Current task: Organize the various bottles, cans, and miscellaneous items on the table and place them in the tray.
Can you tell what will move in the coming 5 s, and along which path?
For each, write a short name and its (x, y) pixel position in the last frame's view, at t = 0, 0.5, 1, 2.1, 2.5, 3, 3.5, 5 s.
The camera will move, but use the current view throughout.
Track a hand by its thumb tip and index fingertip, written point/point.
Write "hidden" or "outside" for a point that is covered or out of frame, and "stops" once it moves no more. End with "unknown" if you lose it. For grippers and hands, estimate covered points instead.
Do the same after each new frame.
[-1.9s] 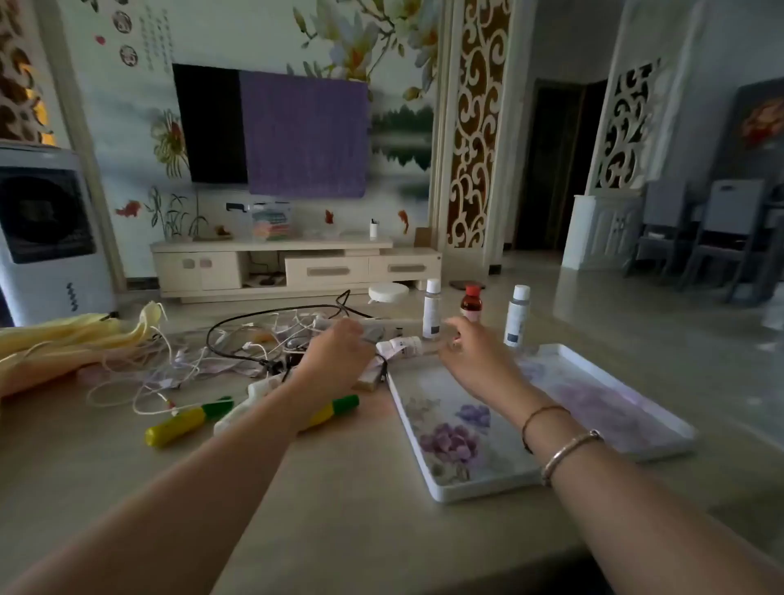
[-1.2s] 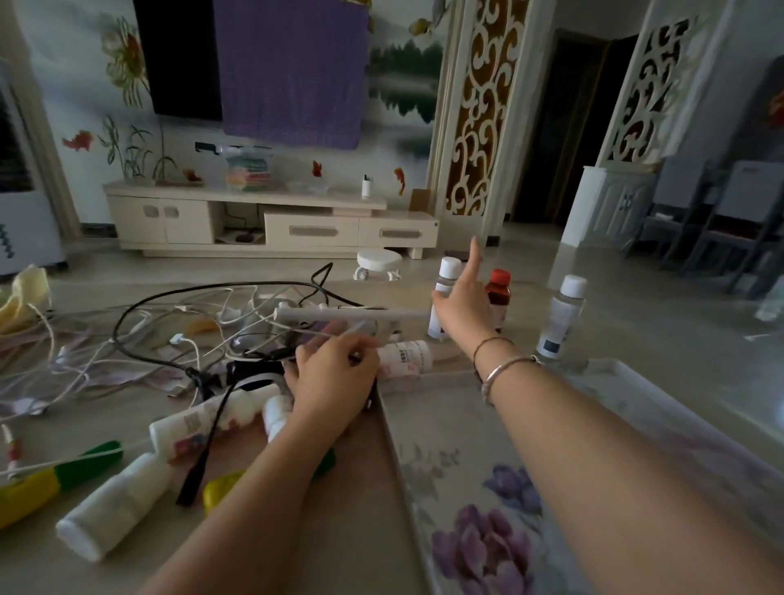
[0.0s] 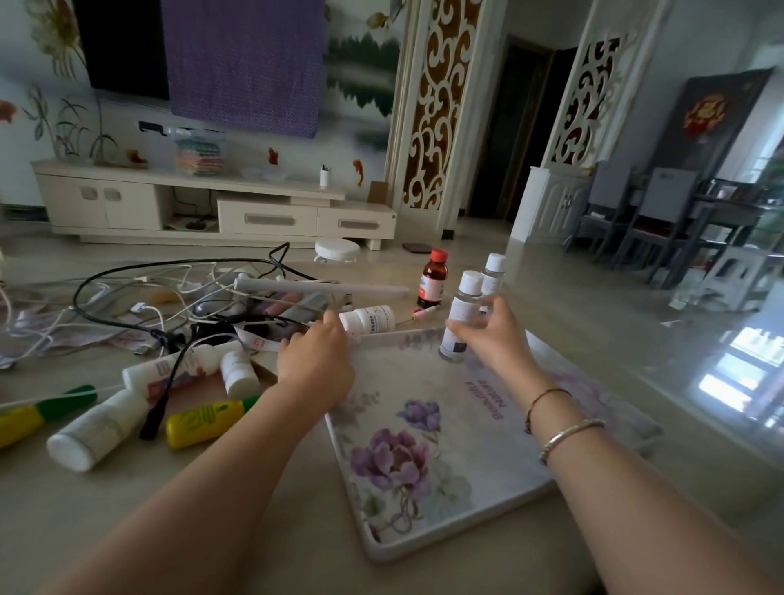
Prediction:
clear bottle with white cap: (462, 318) (505, 305) (519, 302) (521, 296) stops
clear bottle with white cap: (491, 277) (491, 277) (491, 277) (446, 267) (470, 309) (497, 295) stops
black power cable: (165, 339) (165, 339) (165, 339) (165, 339) (165, 339) (165, 339) (165, 339) (209, 328)
tangled white cables: (110, 307) (110, 307) (110, 307) (110, 307) (110, 307) (110, 307) (110, 307) outside
left hand: (328, 359)/(332, 330) (332, 353)/(334, 318) (342, 342)/(340, 323) (347, 327)/(340, 309) (342, 338)/(341, 314) (340, 340)/(337, 317) (340, 339)/(337, 320) (172, 326)/(195, 312)
right hand: (448, 317)/(471, 306) (495, 323)/(504, 319) (508, 335)/(519, 324) (446, 259)/(465, 239) (463, 289)/(484, 279) (471, 328)/(457, 326) (466, 330)/(473, 341) (195, 289)/(246, 263)

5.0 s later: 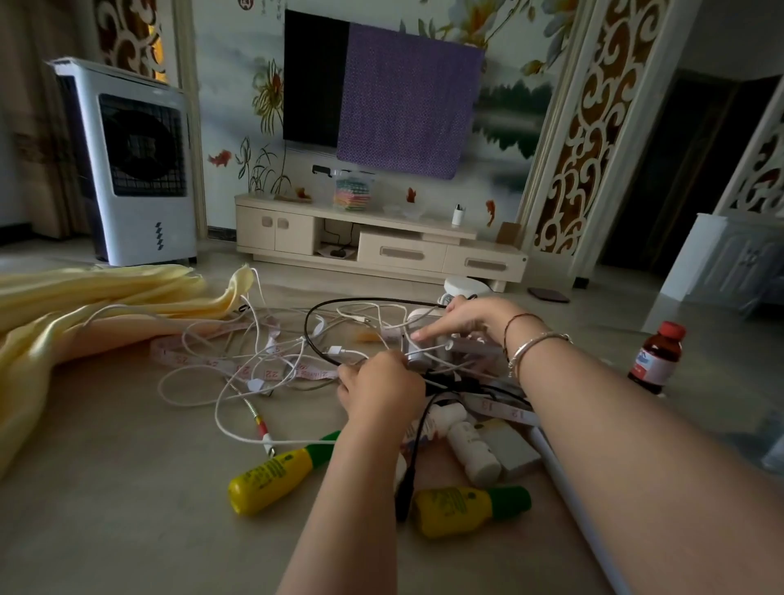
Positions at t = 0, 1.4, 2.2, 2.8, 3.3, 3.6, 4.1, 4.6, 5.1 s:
rounded silver can: (423, 343) outside outside outside stops
wide white pill bottle with blue text: (610, 406) (610, 406) (610, 406) (610, 406) (576, 394) (655, 384) (714, 440) stops
black power cable: (429, 383) (420, 402) (420, 402) (424, 404) (426, 404) (430, 406) (416, 407) (426, 409) (431, 405)
left hand: (395, 375)/(409, 360) (691, 401)/(647, 370) (562, 429)/(559, 412) (540, 407)/(525, 401) (577, 414)/(576, 398) (556, 418)/(573, 416) (526, 395)/(508, 393) (533, 405)/(519, 402) (530, 396)/(524, 406)
right hand: (410, 336)/(445, 312) (637, 446)/(682, 361) (715, 428)/outside (681, 381)/(671, 367) (568, 405)/(542, 375) (625, 359)/(625, 332) (689, 411)/(675, 388) (656, 351)/(664, 340) (661, 335)/(665, 319)

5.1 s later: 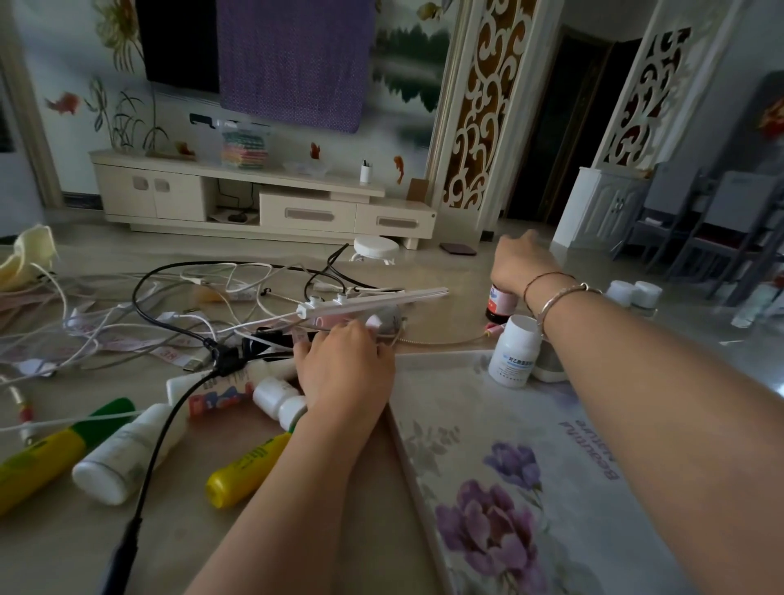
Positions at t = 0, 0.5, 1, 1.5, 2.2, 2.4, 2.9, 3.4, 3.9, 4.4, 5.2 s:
brown bottle with red cap: (501, 301) (454, 275) (507, 357) (452, 377) stops
grey cylindrical bottle: hidden hidden hidden hidden hidden hidden (231, 353) (156, 329) hidden (282, 323) (423, 369)
black power cable: (228, 359) (220, 360) (214, 376) (175, 379) (152, 395) (160, 396) (152, 396) outside outside outside (162, 370)
left hand: (373, 338)/(368, 349) (369, 322)/(362, 355) (367, 358)/(378, 357) (301, 314)/(326, 299) (238, 367)/(215, 385) (250, 373)/(227, 392) (211, 336)/(225, 345) (332, 349)/(304, 332) (272, 296)/(260, 304) (353, 368)/(358, 337) (332, 412)/(286, 410)
right hand: (504, 268)/(510, 253) (465, 247)/(466, 238) (491, 301)/(483, 294) (431, 293)/(415, 290) (347, 329)/(328, 329) (341, 329)/(322, 320) (342, 304)/(347, 292) (327, 253)/(347, 283) (307, 206)/(252, 270) (384, 258)/(402, 259) (441, 310)/(472, 311)

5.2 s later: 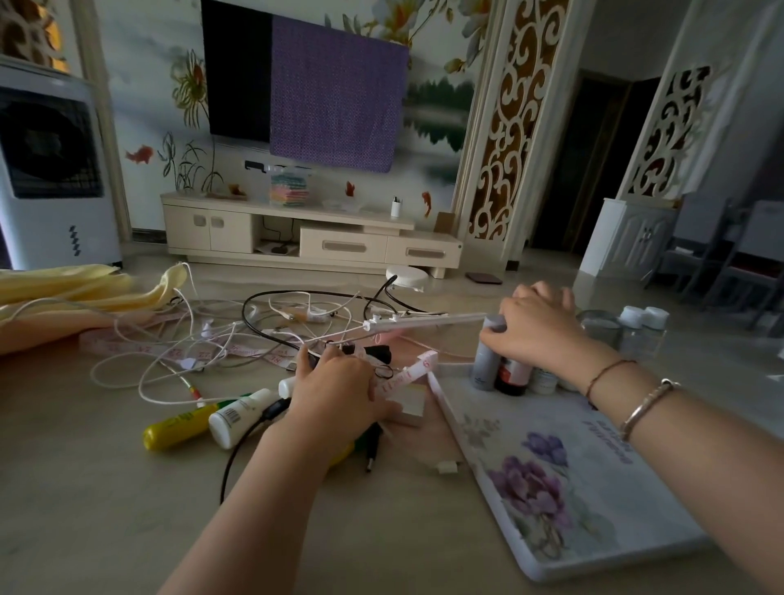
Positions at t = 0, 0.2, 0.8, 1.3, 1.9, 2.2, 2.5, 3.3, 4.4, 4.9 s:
slim white bottle with colorful label: hidden hidden (324, 381) (303, 332) (429, 305) (462, 337) (462, 352) (472, 339) stops
yellow glue bottle with green cap: (343, 455) (343, 455) (343, 455) (343, 455) (343, 455) (343, 455) (343, 455) (325, 454) (452, 362) (449, 363)
black power cable: (311, 358) (308, 357) (309, 356) (309, 356) (309, 356) (313, 359) (300, 350) (304, 346) (297, 343) (300, 340)
left hand: (405, 401)/(370, 399) (396, 384)/(378, 394) (296, 357)/(300, 366) (323, 339)/(308, 330) (406, 349)/(407, 320) (399, 382)/(417, 388) (348, 378)/(353, 379) (301, 368)/(311, 369) (318, 380)/(335, 391) (294, 370)/(327, 375)
right hand: (484, 328)/(508, 329) (475, 330)/(495, 322) (384, 356)/(369, 346) (365, 319)/(366, 326) (424, 272)/(431, 279) (447, 306)/(462, 310) (447, 317)/(460, 317) (362, 405)/(332, 403) (454, 332)/(444, 324) (446, 336)/(437, 321)

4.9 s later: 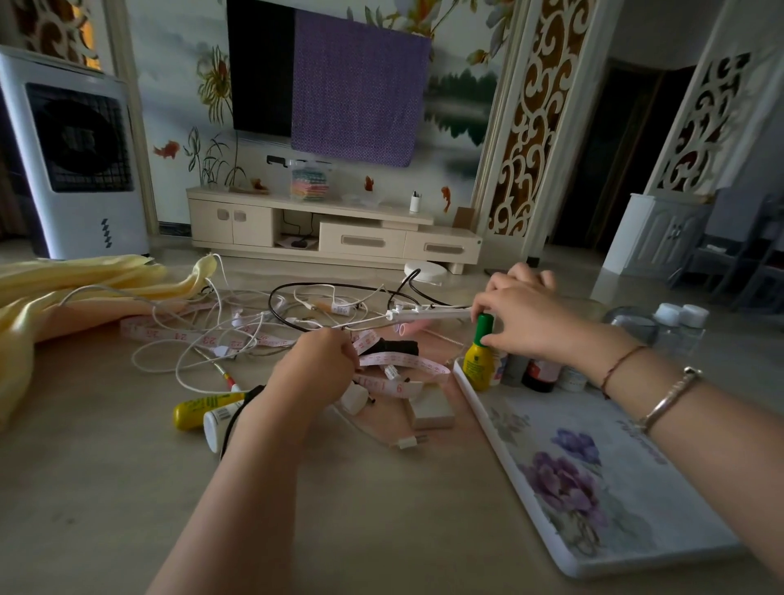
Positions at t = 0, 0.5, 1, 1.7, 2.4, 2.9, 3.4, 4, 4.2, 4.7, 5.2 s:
small white pill bottle: (353, 397) (353, 397) (353, 397) (353, 397) (332, 380) (513, 385) (491, 378) stops
tall white pill bottle: (222, 427) (222, 427) (222, 427) (222, 427) (222, 427) (222, 427) (222, 427) (222, 427) (245, 421) (359, 380) (502, 376)
black power cable: (328, 331) (324, 332) (325, 335) (324, 337) (290, 379) (318, 329) (315, 331) (320, 370) stops
tangled white cables: (225, 335) (227, 334) (226, 333) (199, 328) (180, 330) (226, 341) (226, 341) (191, 324) (182, 330) (194, 335) (227, 340)
left hand: (325, 359)/(357, 365) (329, 362)/(359, 366) (327, 359)/(358, 364) (273, 314)/(298, 309) (251, 365)/(255, 371) (346, 362)/(349, 368) (347, 365)/(351, 373) (221, 339)/(235, 346) (217, 355)/(237, 363) (245, 360)/(256, 373) (342, 393)/(327, 366)
right hand: (476, 330)/(466, 315) (474, 366)/(476, 345) (457, 358)/(464, 334) (400, 331)/(395, 332) (346, 371)/(358, 353) (500, 376)/(508, 363) (493, 382)/(491, 352) (302, 426)/(299, 407) (258, 435)/(256, 392) (368, 389)/(373, 366) (504, 377)/(512, 363)

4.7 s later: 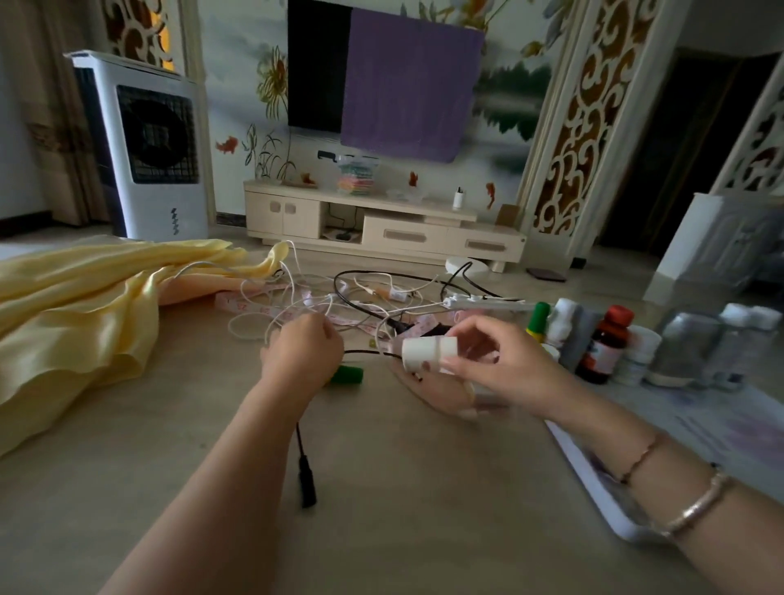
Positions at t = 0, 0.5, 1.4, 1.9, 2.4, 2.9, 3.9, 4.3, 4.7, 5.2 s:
tall white pill bottle: (430, 355) (569, 362) (569, 365) stops
yellow glue bottle with green cap: (338, 374) (338, 374) (338, 374) (338, 374) (371, 384) (579, 357) (607, 358) (602, 358) (598, 356) (609, 349)
black power cable: (370, 352) (370, 352) (370, 352) (389, 360) (377, 366) (406, 304) (407, 352) (406, 345) (405, 346) (395, 316)
tangled white cables: (288, 307) (314, 313) (314, 313) (311, 313) (291, 306) (302, 314) stops
left hand: (326, 332)/(334, 344) (410, 367)/(395, 343) (408, 363)/(396, 341) (387, 343)/(387, 327) (332, 324)/(342, 333) (424, 320)/(429, 326) (464, 343)/(469, 329) (465, 344)/(469, 332) (461, 343)/(467, 332) (411, 346)/(417, 337)
right hand: (439, 362)/(443, 342) (564, 362)/(572, 349) (566, 363)/(581, 342) (569, 378)/(571, 352) (390, 394)/(383, 366) (567, 328)/(573, 327) (600, 347)/(611, 340) (592, 373)/(606, 364) (593, 375)/(607, 371) (487, 333)/(473, 325)

